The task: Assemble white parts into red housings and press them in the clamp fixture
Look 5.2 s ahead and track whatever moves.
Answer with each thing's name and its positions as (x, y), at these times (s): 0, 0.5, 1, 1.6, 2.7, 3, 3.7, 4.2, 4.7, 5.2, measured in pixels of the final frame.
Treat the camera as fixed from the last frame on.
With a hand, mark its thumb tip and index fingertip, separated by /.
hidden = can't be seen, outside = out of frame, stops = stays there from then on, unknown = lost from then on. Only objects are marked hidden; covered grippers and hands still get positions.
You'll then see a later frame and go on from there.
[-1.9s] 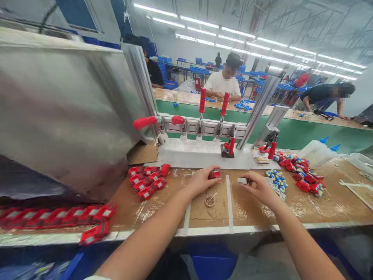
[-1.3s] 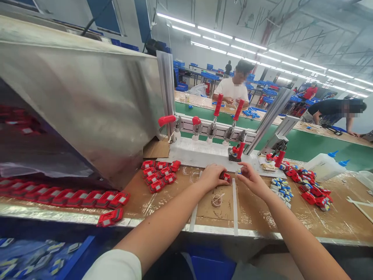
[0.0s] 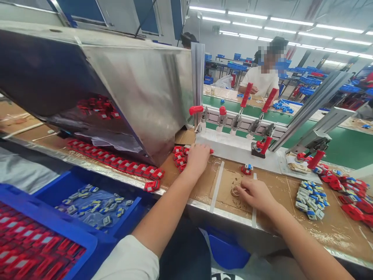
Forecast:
red housing: (210, 152) (232, 158) (237, 172) (238, 173) (239, 173) (238, 170) (240, 161) (265, 172) (295, 201) (297, 190)
white and blue insert: hidden hidden hidden hidden hidden hidden (300, 184) (289, 181) (307, 201) (297, 183)
thin applicator stick: (236, 187) (237, 187) (247, 172) (248, 173) (247, 173) (244, 180) (236, 187) stops
left hand: (209, 153)/(209, 152) (239, 157)/(239, 158) (241, 181)/(241, 173) (242, 182)/(243, 174) (242, 181)/(244, 174) (240, 176)/(242, 169) (245, 166)/(241, 158) (266, 181)/(268, 166) (297, 188)/(299, 192) (301, 181)/(296, 180)
right hand: (236, 187)/(245, 195) (235, 188)/(244, 195) (252, 168)/(257, 179) (250, 168)/(254, 179) (248, 171)/(255, 180) (243, 178)/(251, 188) (297, 185)/(305, 194) (293, 178)/(282, 169) (307, 205)/(307, 195) (289, 191)/(298, 174)

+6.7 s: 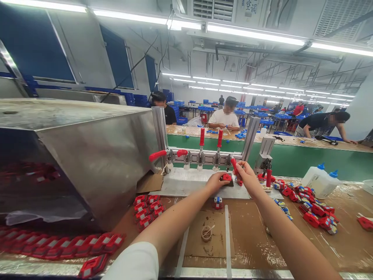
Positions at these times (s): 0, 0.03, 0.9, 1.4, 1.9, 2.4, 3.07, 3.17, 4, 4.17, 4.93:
red housing: (218, 205) (218, 205) (218, 205) (218, 205) (218, 205) (242, 199) (273, 188) hidden hidden hidden hidden
white and blue insert: (218, 200) (218, 200) (218, 200) (218, 200) (218, 200) (242, 195) (277, 186) (272, 188) hidden hidden hidden
short red toggle clamp handle: (235, 166) (235, 166) (232, 168) (228, 170) stops
red toggle press handle: (269, 178) (269, 178) (269, 178) (269, 178) (269, 178) (269, 178) (281, 162) (281, 161) (280, 164) (280, 165) (283, 158)
left hand: (230, 183)/(229, 176) (229, 182)/(229, 175) (230, 175)/(229, 172) (229, 176)/(229, 171) (223, 192)/(222, 191) (244, 202)/(243, 197) (276, 191)/(272, 187) (272, 194)/(268, 190) (249, 199)/(250, 189) (246, 201)/(248, 191) (264, 180)/(260, 173)
right hand: (236, 164)/(237, 165) (236, 163)/(237, 165) (233, 174)/(231, 174) (226, 181)/(224, 181) (240, 187)/(239, 181) (283, 185)/(283, 188) (290, 160)/(281, 158) (289, 161)/(281, 159) (288, 165)/(279, 163) (287, 165)/(279, 164) (293, 154)/(283, 156)

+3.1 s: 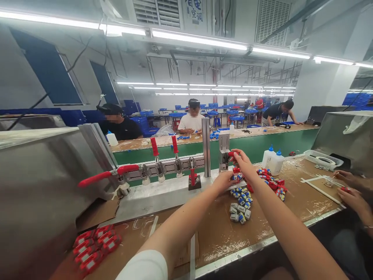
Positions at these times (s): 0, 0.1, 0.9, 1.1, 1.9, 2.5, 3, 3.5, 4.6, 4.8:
red toggle press handle: (232, 155) (232, 153) (232, 157) (232, 157) (234, 151) (233, 159) (234, 162) (233, 163) (230, 170) (230, 170)
left hand: (237, 182)/(235, 179) (234, 185)/(232, 182) (217, 196)/(217, 186) (214, 199)/(216, 189) (229, 174)/(225, 168) (233, 172)/(228, 170) stops
right hand: (234, 152)/(232, 151) (234, 153)/(231, 152) (234, 156)/(231, 156) (234, 157)/(231, 157) (235, 146)/(232, 150) (234, 163)/(232, 161) (238, 165)/(234, 165) (235, 166)/(232, 167) (228, 179)/(227, 178) (208, 177)/(210, 176)

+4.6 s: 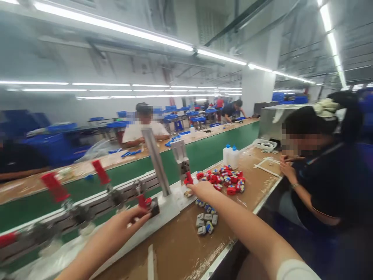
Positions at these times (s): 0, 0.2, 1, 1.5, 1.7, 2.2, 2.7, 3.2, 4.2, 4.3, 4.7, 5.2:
red housing: hidden hidden outside outside (114, 278) (120, 276) (117, 278) (118, 278) (118, 278) (118, 278) (116, 271) (114, 270)
thin applicator stick: hidden hidden outside outside outside (124, 263) (125, 269) outside (128, 267) (126, 268) outside outside
right hand: (191, 192)/(190, 190) (164, 199)/(168, 196) outside outside outside (121, 256)/(138, 260) (124, 262)/(140, 262) outside (128, 259)/(141, 258) (127, 258)/(141, 259) outside (136, 205)/(146, 203)

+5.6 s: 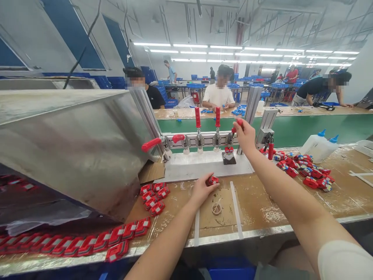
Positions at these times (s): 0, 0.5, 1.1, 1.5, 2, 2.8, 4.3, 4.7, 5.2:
red housing: (229, 151) (220, 154) (211, 156) stops
white and blue insert: hidden (222, 154) (211, 153) stops
red housing: (212, 180) (211, 180) (212, 174) (220, 168) (219, 170) (217, 176) (230, 154) stops
white and blue insert: hidden hidden hidden (270, 175) (240, 174) (223, 170) hidden hidden hidden
short red toggle clamp handle: (237, 126) (233, 117) (233, 117) (233, 117) (233, 117) (233, 117) (233, 117) (239, 130) (235, 152)
left hand: (218, 185)/(214, 173) (218, 183)/(213, 172) (217, 174)/(214, 166) (219, 166)/(221, 161) (221, 171)/(224, 166) (221, 165)/(221, 172) (231, 156)/(228, 151) stops
right hand: (234, 121)/(233, 124) (230, 147)/(234, 147) (274, 183)/(272, 185) (270, 185)/(271, 184) (236, 175)/(237, 172) (225, 178)/(221, 167) (234, 121)/(236, 120) (234, 128)/(234, 130) (239, 161)/(233, 157)

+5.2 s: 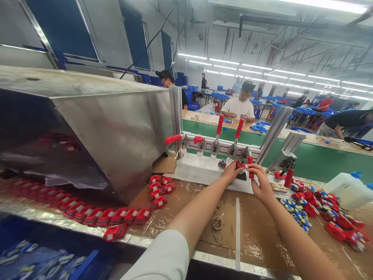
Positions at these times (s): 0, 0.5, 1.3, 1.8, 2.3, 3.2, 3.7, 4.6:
red housing: (222, 165) (222, 165) (244, 191) hidden hidden hidden hidden hidden
white and blue insert: (223, 162) (223, 162) (248, 189) hidden hidden hidden hidden hidden
bunch of red housings: (115, 232) (115, 232) (115, 232) (115, 232) (141, 224) (134, 214) stops
row of red housings: (131, 216) (131, 216) (131, 216) (131, 216) (131, 216) (83, 222) (152, 233) (153, 216)
left hand: (243, 168)/(240, 164) (242, 170)/(240, 163) (242, 201)/(245, 200) (179, 214)/(177, 204) (150, 228)/(146, 213) (109, 225)/(98, 210) (164, 237)/(153, 216) unknown
right hand: (253, 178)/(247, 172) (244, 165)/(241, 170) (246, 202)/(247, 184) unknown

